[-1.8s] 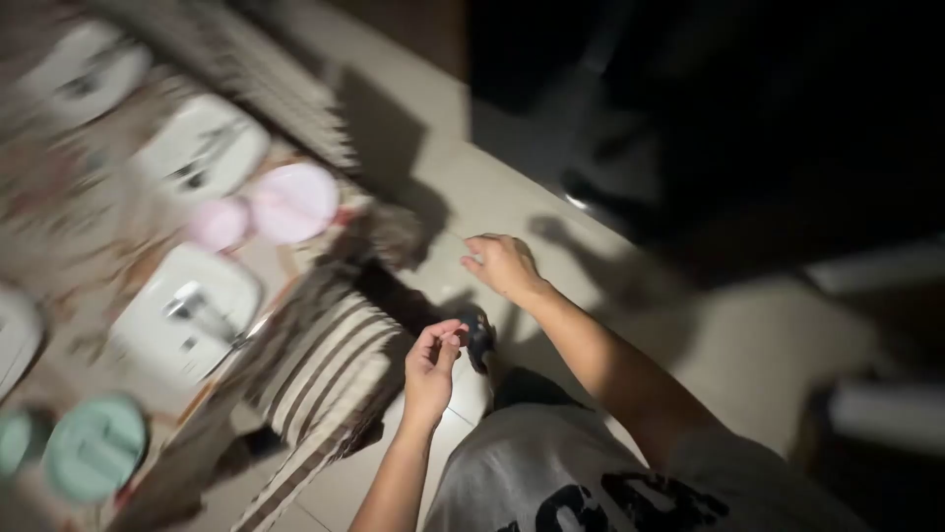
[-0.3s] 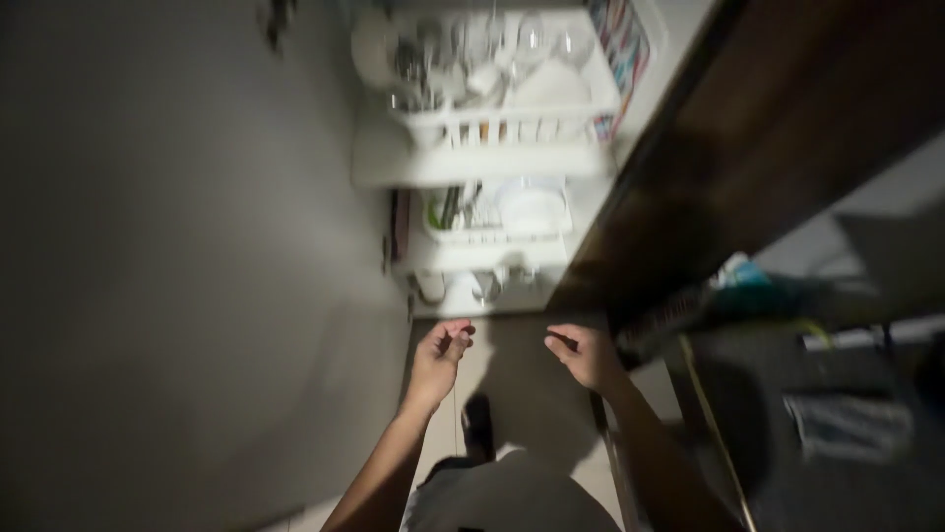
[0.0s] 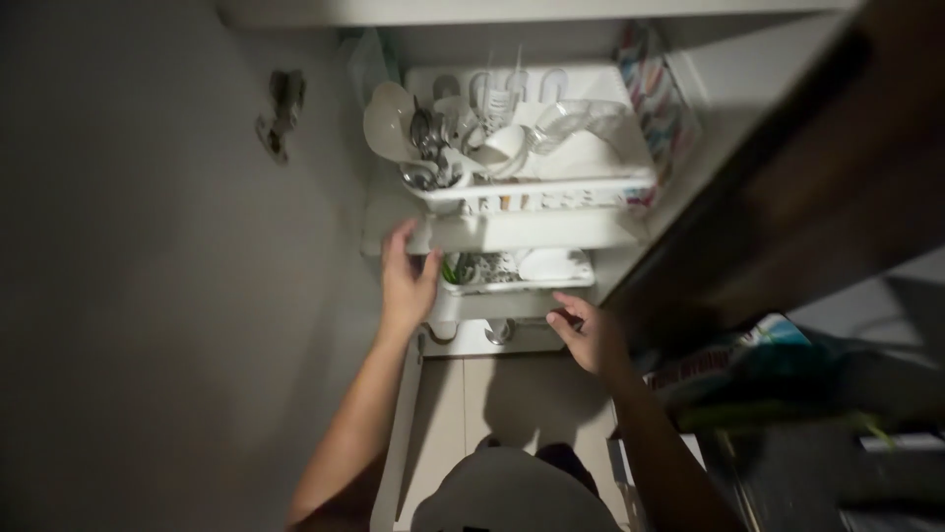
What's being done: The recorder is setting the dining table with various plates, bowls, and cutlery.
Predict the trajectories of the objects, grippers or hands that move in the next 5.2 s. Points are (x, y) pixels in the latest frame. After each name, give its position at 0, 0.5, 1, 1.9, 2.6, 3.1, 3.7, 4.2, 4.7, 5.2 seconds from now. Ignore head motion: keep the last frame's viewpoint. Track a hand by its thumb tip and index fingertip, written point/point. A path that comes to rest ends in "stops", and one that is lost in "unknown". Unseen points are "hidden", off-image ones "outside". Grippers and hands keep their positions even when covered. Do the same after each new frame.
white plastic rice paddle: hidden (472, 158) (460, 142) (456, 125) (494, 113) (557, 150) (580, 262) (564, 318) (543, 317) (532, 323)
white plastic serving spoon: hidden hidden (423, 114) (444, 110) stops
left hand: (436, 251)/(413, 222) (430, 184)/(424, 171) (394, 156)/(388, 156) (407, 123)/(394, 104) (448, 203)/(416, 152) (421, 136)/(405, 131) (479, 282)/(473, 265) (507, 367)/(502, 352) (506, 361)/(503, 351) (500, 362)/(495, 349)
right hand: (550, 318)/(558, 295) (474, 173)/(476, 135) (477, 145)/(483, 144) (452, 127)/(452, 118) (510, 111)/(508, 109) (574, 154)/(573, 155) (600, 266)/(602, 278) (573, 327)/(574, 327) (552, 322)/(550, 323) (544, 316)/(544, 326)

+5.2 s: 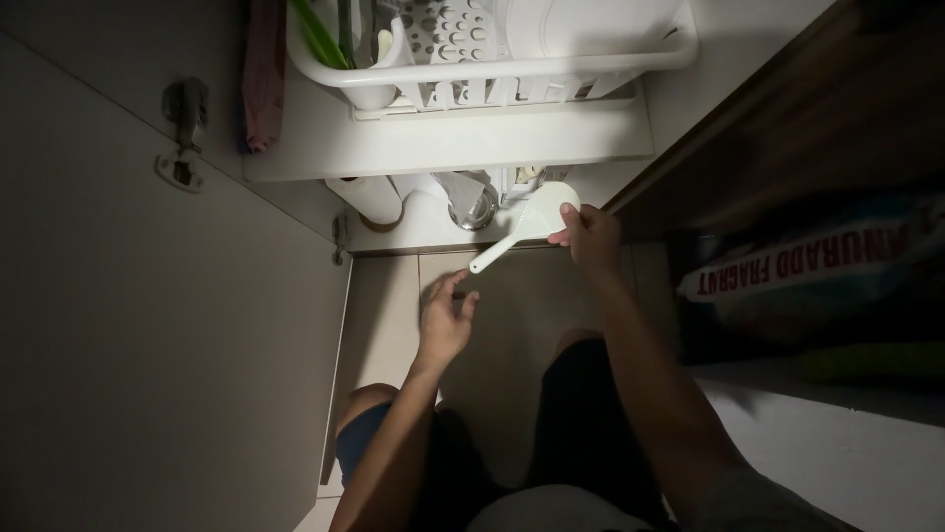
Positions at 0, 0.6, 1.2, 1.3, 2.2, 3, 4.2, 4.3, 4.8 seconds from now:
large cream serving spoon: hidden hidden hidden hidden hidden hidden (552, 214) (573, 186) (560, 163)
left hand: (475, 294)/(465, 269) (482, 303)/(474, 284) (488, 312)/(482, 293) (489, 311)/(484, 292) unknown
right hand: (563, 202)/(559, 224) (545, 165)/(544, 150) (509, 163)/(524, 132) (511, 163)/(526, 142) (488, 131)/(474, 121) (663, 271)/(593, 233) (551, 227)/(557, 209) (572, 200)/(577, 185) (562, 161)/(566, 147)

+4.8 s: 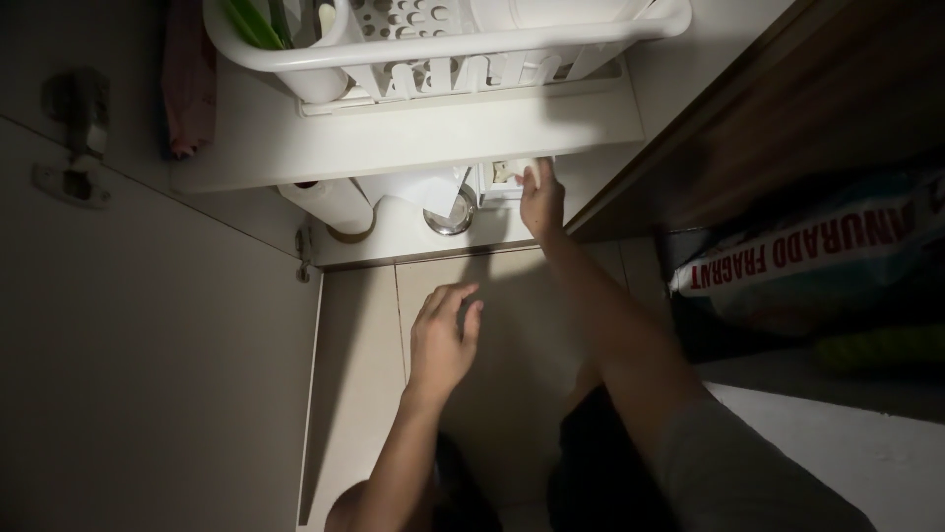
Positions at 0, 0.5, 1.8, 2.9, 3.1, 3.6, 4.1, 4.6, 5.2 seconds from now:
large cream serving spoon: (524, 170) hidden (494, 213) (426, 252) (437, 251) (444, 249) (426, 249) stops
narrow white slotted utensil basket: (503, 180) (503, 180) (503, 180) (528, 206) (531, 215) stops
left hand: (475, 304)/(472, 286) (475, 310)/(470, 295) (486, 298)/(471, 277) (426, 260)/(427, 254) (437, 255)/(437, 249) (442, 253)/(443, 249) (429, 254)/(430, 248) (434, 251)/(435, 247) (429, 258)/(429, 249)
right hand: (528, 166)/(532, 150) (548, 146)/(553, 134) (497, 220)/(497, 180) (566, 216)/(550, 232) (564, 231)/(553, 240) (511, 224)/(518, 219) (493, 171)/(488, 146) (526, 143)/(535, 136) (493, 200)/(508, 187)

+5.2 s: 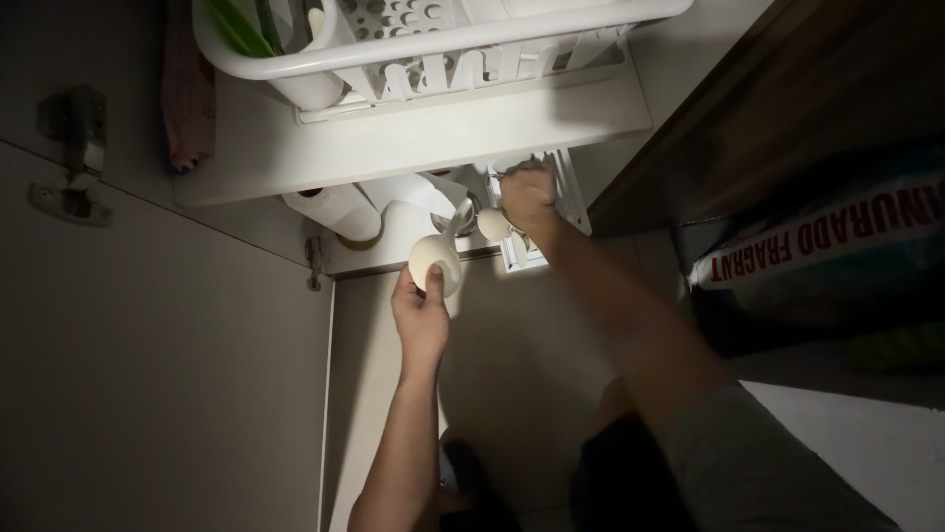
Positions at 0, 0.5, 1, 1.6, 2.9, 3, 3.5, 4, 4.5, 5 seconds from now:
large cream serving spoon: (434, 259) (436, 256) (435, 256) (439, 257) (445, 254) (441, 255) (451, 243) (533, 172) (515, 179) (529, 182)
small beige ladle: (495, 225) (495, 225) (495, 225) (495, 225) (495, 225) (495, 225) (495, 225) (490, 225) (487, 188) (515, 191)
left hand: (436, 265)/(436, 256) (439, 260)/(441, 252) (437, 261)/(435, 254) (442, 263)/(443, 257) (448, 259)/(450, 253) (444, 258)/(446, 254) (450, 249)/(451, 244) (481, 227)/(463, 220) (474, 193)/(477, 193) (498, 184)/(504, 173)
right hand: (501, 202)/(515, 189) (523, 177)/(525, 163) (586, 193)/(576, 168) (569, 172)/(576, 159) (524, 138)/(524, 121) (519, 137)/(521, 120) (509, 199)/(497, 167) (527, 196)/(530, 169) (532, 179)/(538, 166) (541, 223)/(545, 208)

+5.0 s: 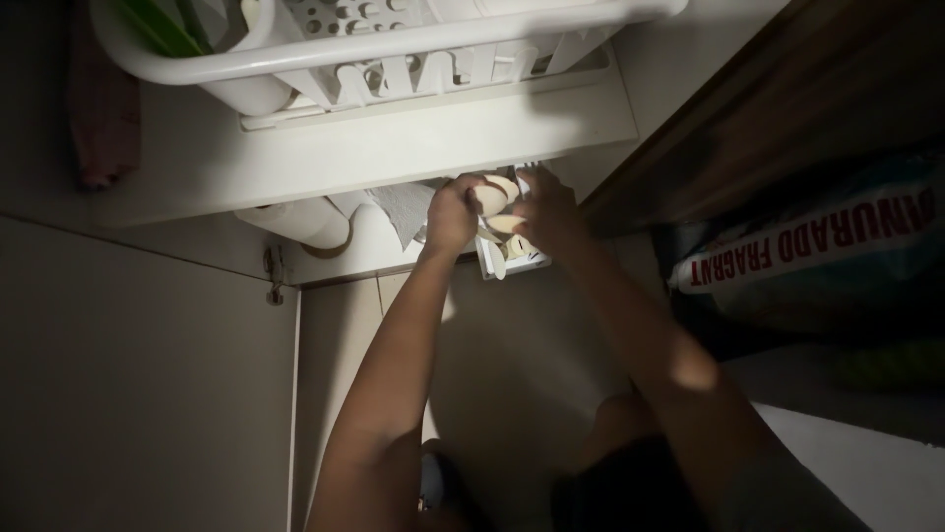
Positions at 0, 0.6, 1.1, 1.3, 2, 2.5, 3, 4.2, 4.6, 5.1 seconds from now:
large cream serving spoon: (503, 188) (500, 193) (487, 189) (485, 189) (467, 201) stops
small beige ladle: (489, 198) (497, 187) (503, 177) (502, 177) (490, 180) (487, 180) (484, 179) (481, 185) (481, 187) (493, 189)
left hand: (472, 189)/(478, 178) (499, 236)/(482, 216) (478, 232)/(485, 216) (481, 217)/(479, 210) (509, 267)/(497, 215) (479, 247)/(483, 209) (481, 229)/(470, 218) (495, 233)/(488, 223) (505, 244)/(475, 224) (498, 202)/(480, 172)
right hand: (516, 230)/(521, 214) (496, 200)/(509, 184) (494, 200)/(508, 153) (496, 196)/(507, 154) (498, 192)/(502, 157) (498, 225)/(494, 158) (493, 212)/(493, 161) (504, 215)/(486, 167) stops

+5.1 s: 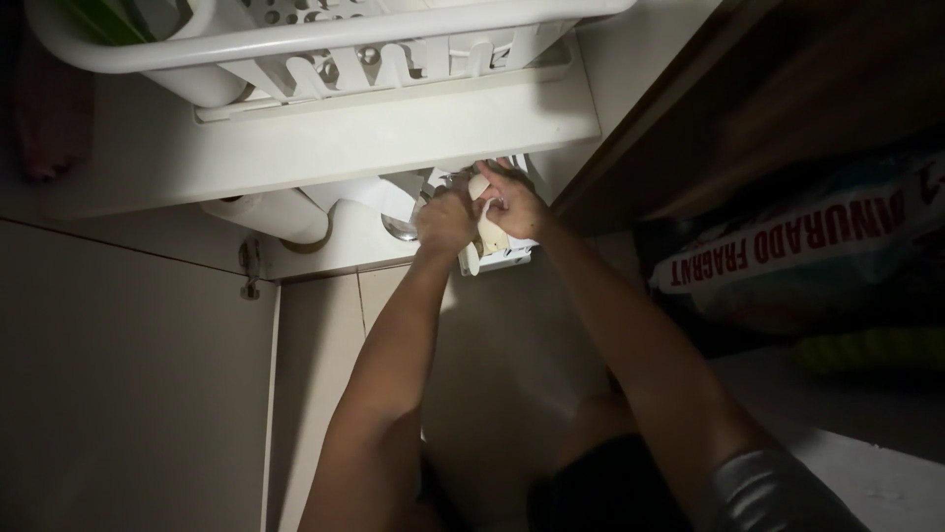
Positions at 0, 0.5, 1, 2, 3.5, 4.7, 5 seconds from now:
small beige ladle: (478, 186) (470, 191) (462, 197) (458, 180) hidden hidden hidden
left hand: (483, 199)/(466, 169) (474, 199)/(443, 164) (469, 210)/(448, 201) (480, 228)/(465, 197) (434, 255)/(429, 234) unknown
right hand: (492, 206)/(477, 159) (476, 249)/(473, 157) (481, 246)/(466, 158) (464, 185)/(476, 151) (478, 203)/(484, 166) unknown

